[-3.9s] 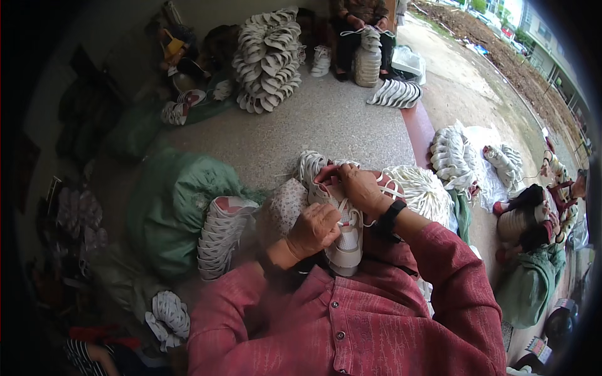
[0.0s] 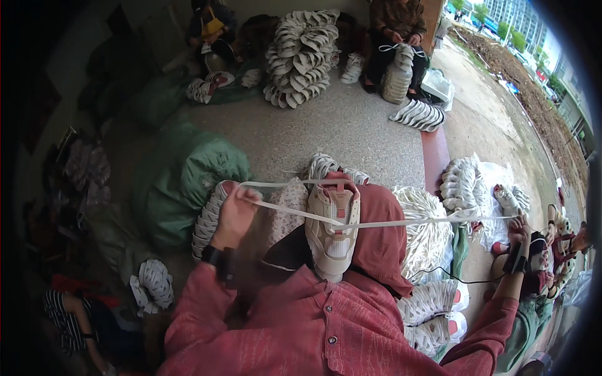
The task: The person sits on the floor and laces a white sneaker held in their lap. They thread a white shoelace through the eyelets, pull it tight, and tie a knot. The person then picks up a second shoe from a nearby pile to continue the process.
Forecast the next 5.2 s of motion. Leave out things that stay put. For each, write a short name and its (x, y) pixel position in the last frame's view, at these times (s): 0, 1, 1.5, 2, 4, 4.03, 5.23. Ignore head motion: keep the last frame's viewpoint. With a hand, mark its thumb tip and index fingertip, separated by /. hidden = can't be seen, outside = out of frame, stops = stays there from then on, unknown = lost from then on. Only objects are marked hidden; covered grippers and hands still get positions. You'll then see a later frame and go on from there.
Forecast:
white sneaker with pink lining: (333, 228) (329, 232) (327, 232) (327, 233) (330, 229) (330, 229) (292, 196)
white shoelace: (346, 227) (338, 231) (336, 231) (341, 235) (332, 225) (332, 225) (262, 185)
left hand: (233, 184)/(238, 199) (339, 222)/(340, 217) (340, 224)/(341, 220) (338, 228)/(341, 224) (324, 228)/(321, 200) (324, 229)/(320, 200) (253, 179)/(247, 183)
right hand: (523, 213)/(521, 205) (353, 231)/(351, 237) (347, 233)/(352, 225) (350, 231)/(351, 215) (358, 231)/(349, 228) (358, 231)/(349, 227) (351, 229)/(351, 227)

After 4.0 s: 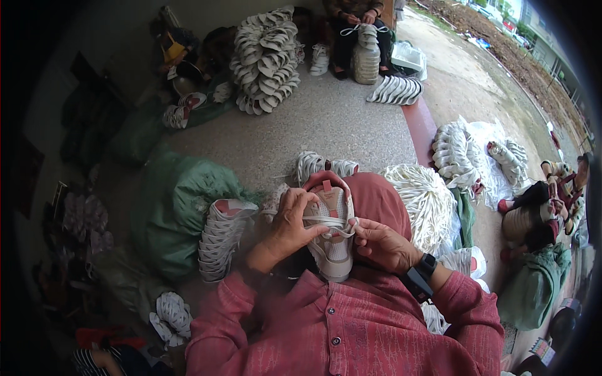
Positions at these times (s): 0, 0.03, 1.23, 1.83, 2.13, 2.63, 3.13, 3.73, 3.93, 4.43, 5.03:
white sneaker with pink lining: (331, 228) (331, 228) (289, 201) (308, 192) (332, 225) (328, 236) stops
white shoelace: (333, 224) (333, 224) (256, 196) (295, 207) (328, 220) (316, 227) (323, 230) (328, 226) (328, 223) (327, 222) (318, 225)
left hand: (326, 229)/(316, 201) (325, 229)/(316, 201) (246, 191)/(240, 197) (297, 219)/(291, 225) (323, 230)/(318, 228) (306, 207)/(305, 202) (308, 208)/(307, 205) (292, 210)/(295, 215) (290, 204)/(286, 224) (276, 178)/(290, 189) (268, 207)/(270, 217)
right hand: (361, 226)/(351, 224) (360, 226)/(351, 223) (354, 224)/(354, 222) (337, 162)/(336, 147) (313, 169)/(313, 146) (320, 187)/(317, 175) (341, 189)/(334, 182) (356, 222)/(352, 209) (351, 231)/(351, 222) (362, 225)/(345, 207) (341, 216)/(340, 206)

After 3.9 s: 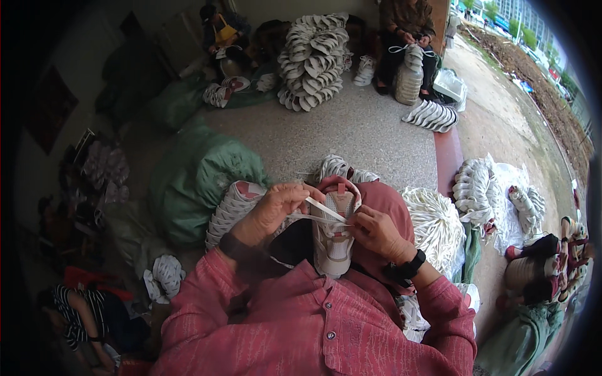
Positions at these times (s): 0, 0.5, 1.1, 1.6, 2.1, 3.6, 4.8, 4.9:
white shoelace: (334, 217) (333, 216) (325, 219) (322, 222) (336, 226) (335, 234) (329, 232) (341, 226)
left hand: (303, 190)/(296, 208) (296, 166)/(307, 178) (284, 192)/(284, 203) (261, 195)/(266, 217) (164, 198)/(171, 199) (327, 236)/(323, 237) (326, 232)/(322, 221) (327, 234)/(325, 224)
right hand: (354, 231)/(356, 223) (366, 227)/(353, 207) (348, 216)/(350, 206) (354, 216)/(352, 217) (471, 247)/(471, 247) (332, 235)/(334, 234) (342, 209)/(339, 208) (374, 170)/(375, 169)

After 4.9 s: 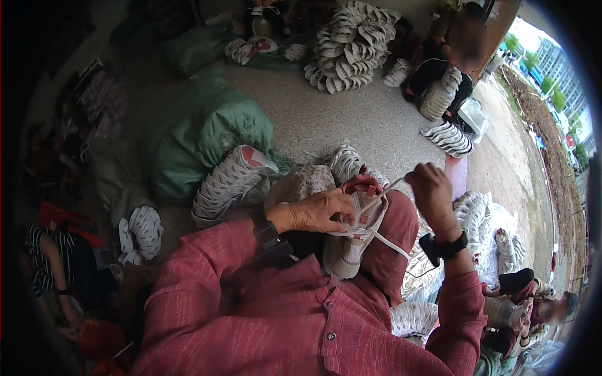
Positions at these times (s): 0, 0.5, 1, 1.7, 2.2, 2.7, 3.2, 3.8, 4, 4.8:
white shoelace: (362, 230) (363, 229) (384, 228) (384, 247) (378, 252) (366, 228) (367, 230) (367, 231) (366, 232) (370, 235)
left hand: (344, 233)/(345, 223) (338, 237)/(339, 231) (367, 240)/(377, 231) (383, 235)/(387, 227) (367, 237)/(372, 238) (227, 142)/(242, 156) (359, 224)/(361, 216) (371, 223)/(374, 223) stops
right hand: (412, 184)/(412, 184) (480, 174)/(480, 173) (531, 223)/(529, 215) (559, 315)/(558, 317) unknown

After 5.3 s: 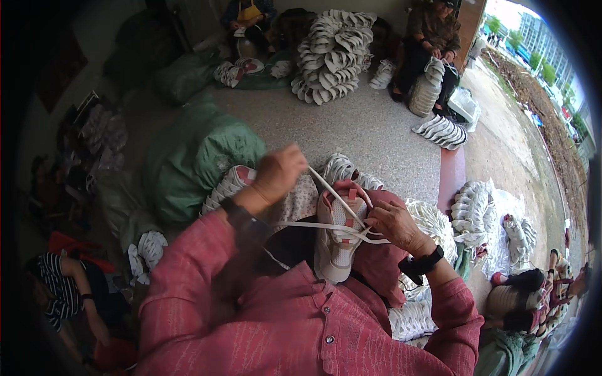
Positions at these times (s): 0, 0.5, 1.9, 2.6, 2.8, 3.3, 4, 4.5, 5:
white shoelace: (352, 230) (334, 226) (340, 226) (346, 227) (346, 228) (312, 231) (330, 236) stops
left hand: (300, 165)/(296, 165) (271, 216)/(267, 218) (353, 197)/(343, 207) (273, 195)/(284, 195) (230, 190)/(234, 190) (160, 202)/(170, 198) (327, 228)/(323, 231) (328, 228)/(327, 222) (328, 230)/(325, 215)
right hand: (370, 226)/(370, 221) (367, 229)/(361, 222) (360, 220)/(359, 205) (494, 235)/(486, 248) (474, 251)/(467, 266) (357, 235)/(352, 227) (336, 236)/(333, 232) (341, 242)/(338, 233) (340, 229)/(335, 221)

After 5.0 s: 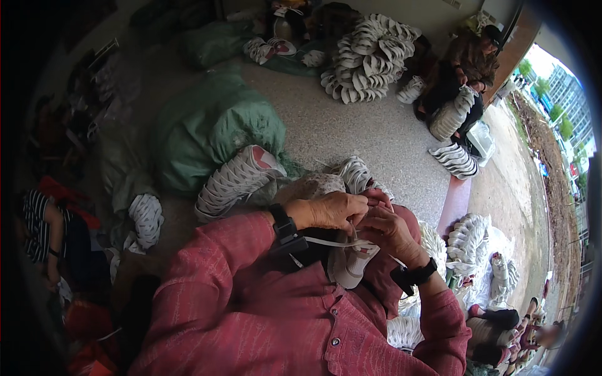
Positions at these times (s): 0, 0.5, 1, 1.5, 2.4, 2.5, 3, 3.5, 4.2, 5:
white sneaker with pink lining: (354, 241) (359, 241) (360, 239) (362, 246) (375, 243) (369, 241) (364, 240) (360, 242) stops
white shoelace: (352, 243) (377, 242) (372, 235) (405, 254) (381, 240) (375, 238) (373, 243) (364, 246) stops
left hand: (350, 236)/(352, 221) (363, 245)/(361, 232) (352, 250)/(357, 242) (397, 265)/(398, 253) (163, 125)/(182, 116) (178, 128)/(197, 122) (364, 229)/(366, 225) stops
right hand: (364, 238)/(362, 229) (431, 210)/(426, 213) (501, 227)/(503, 228) (555, 269)/(548, 280) (492, 267)/(486, 272) (501, 280)/(498, 276) (416, 247)/(417, 237) (381, 242)/(379, 237) (380, 243)/(377, 234) (376, 239)/(378, 236)

